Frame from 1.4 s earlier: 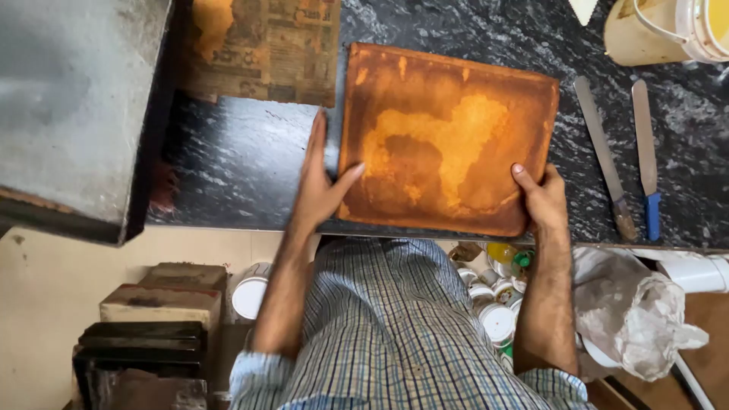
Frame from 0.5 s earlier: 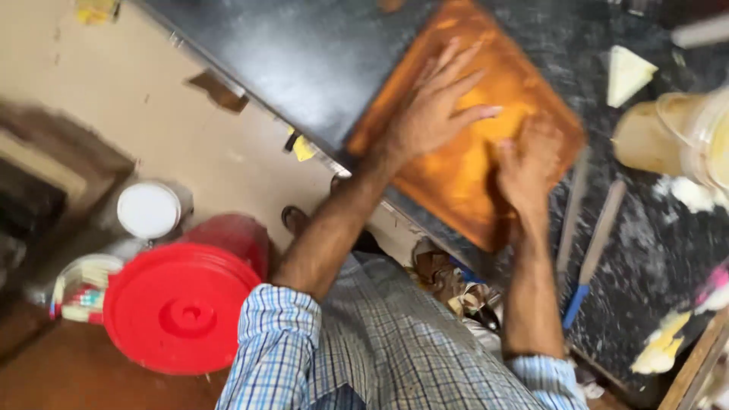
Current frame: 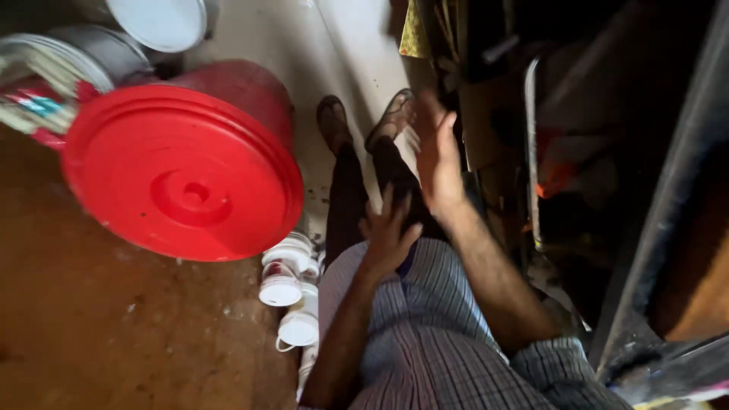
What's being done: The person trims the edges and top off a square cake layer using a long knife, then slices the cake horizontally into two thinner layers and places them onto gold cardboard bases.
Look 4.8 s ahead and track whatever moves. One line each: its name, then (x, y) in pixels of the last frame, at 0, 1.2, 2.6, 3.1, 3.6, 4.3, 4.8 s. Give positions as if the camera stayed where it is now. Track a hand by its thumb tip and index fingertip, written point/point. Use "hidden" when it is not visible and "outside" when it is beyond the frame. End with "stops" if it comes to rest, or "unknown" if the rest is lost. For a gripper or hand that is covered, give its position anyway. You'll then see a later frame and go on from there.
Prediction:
square cardboard cake base: hidden (430, 107) (328, 132) (433, 161) (407, 119) (471, 143) outside
left hand: (426, 220)/(409, 194) (410, 161)/(388, 134) (404, 155)/(392, 131) (388, 178)/(381, 167) (375, 172)/(370, 169) (463, 224)/(457, 221) (540, 252)/(501, 213)
right hand: (454, 118)/(424, 95) (496, 174)/(488, 174) (362, 178)/(360, 171) (470, 178)/(467, 158) outside (525, 159)/(504, 137) outside

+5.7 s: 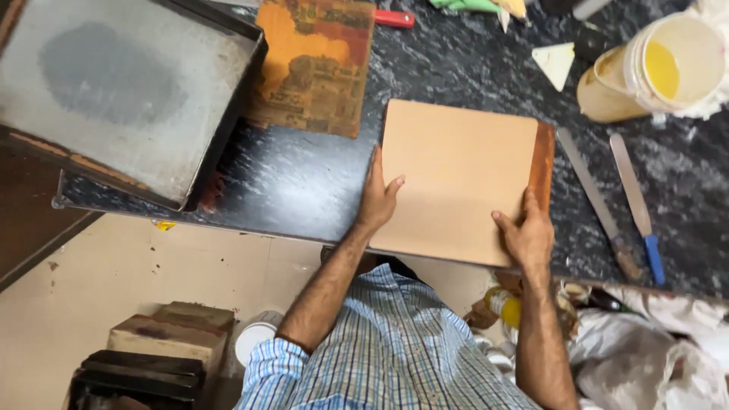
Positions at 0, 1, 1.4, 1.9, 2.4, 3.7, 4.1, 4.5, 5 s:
square cardboard cake base: (453, 182) (471, 169) (450, 168) (450, 168) (450, 168) (326, 196) (314, 187) stops
long red-handled knife: (382, 17) (503, 51) (573, 195) (538, 220) (502, 200) (493, 222) (468, 207) (473, 206) (468, 198)
left hand: (401, 177)/(376, 147) (423, 166)/(410, 141) (445, 189)/(393, 137) (449, 179)/(389, 141) (448, 179)/(390, 141) (350, 181)/(333, 159) (484, 194)/(485, 173) stops
right hand: (495, 215)/(533, 188) (540, 79)/(534, 56) (548, 299)/(575, 297) (517, 305)/(535, 295) (494, 289)/(502, 288) (491, 277)/(497, 277) (469, 262)/(477, 261) (471, 261)/(479, 259) (466, 262)/(473, 260)

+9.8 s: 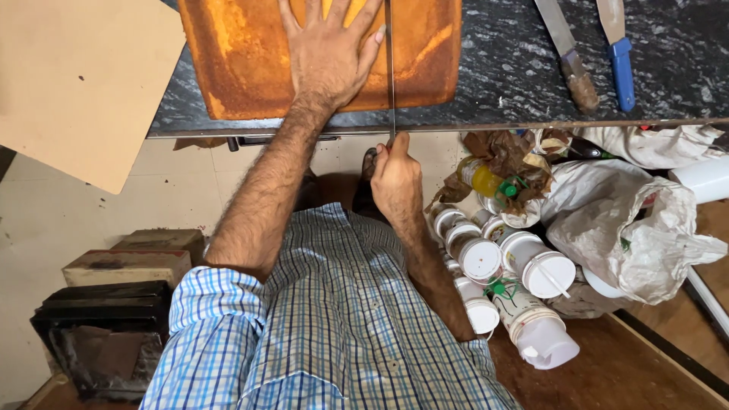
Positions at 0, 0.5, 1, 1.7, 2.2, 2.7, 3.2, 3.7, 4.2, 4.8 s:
large golden-brown sponge cake: (310, 36) (310, 36) (310, 36) (310, 36) (310, 36) (310, 36) (310, 36) outside outside outside
long red-handled knife: (392, 61) (393, 62) (392, 59) (387, 51) (384, 33) (386, 59) (390, 47) (463, 2) outside outside
left hand: (378, 31)/outside (378, 29)/outside (380, 32)/outside (378, 35)/outside (381, 44)/outside (378, 43)/outside (378, 36)/outside outside outside (314, 109)/(323, 23)
right hand: (381, 145)/(394, 140) (382, 144)/(394, 140) (380, 146)/(392, 141) (373, 145)/(390, 135) (367, 138)/(383, 135) (371, 154)/(385, 151) (381, 160)/(399, 150) (445, 129)/(457, 133) (427, 119)/(442, 120) (493, 82)/(500, 82)

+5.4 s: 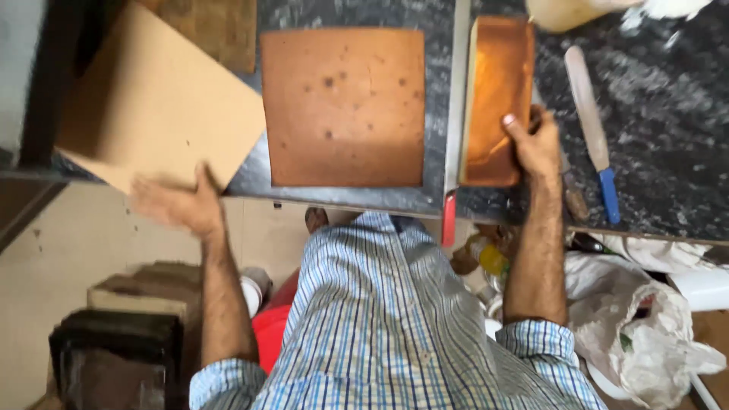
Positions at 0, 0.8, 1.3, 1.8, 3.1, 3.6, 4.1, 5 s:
square cardboard cake base: (160, 114) (169, 70) (200, 98) stops
wooden-handled knife: (571, 191) (571, 191) (571, 123) (529, 161) (430, 145) (431, 141) (423, 139) (418, 137)
wide rectangular cake offcut: (498, 102) (547, 108) (527, 150) stops
left hand: (206, 170)/(145, 175) (145, 161)/(118, 157) (327, 156)/(306, 128) (410, 124)/(392, 75) (412, 90)/(400, 92) unknown
right hand: (507, 121)/(521, 111) (536, 135)/(585, 89) (577, 184)/(593, 175) (469, 239)/(492, 232) (412, 207)/(430, 205) (414, 197)/(427, 199) (407, 189)/(423, 191) (401, 184)/(415, 186)

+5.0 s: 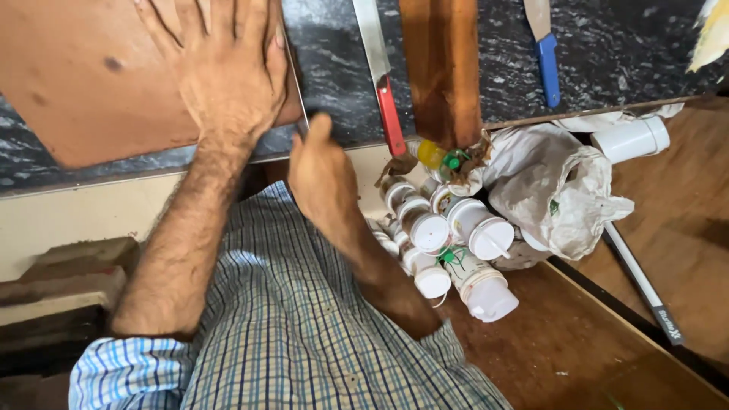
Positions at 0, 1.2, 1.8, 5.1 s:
large golden-brown sponge cake: (142, 63) outside outside (135, 75)
wooden-handled knife: (294, 68) (368, 22) outside (301, 100)
left hand: (271, 41)/outside outside (112, 86)/(31, 60) (267, 40)/(250, 23)
right hand: (296, 140)/(317, 137) (352, 155)/(390, 131) (302, 21)/outside (297, 161)/(317, 152)

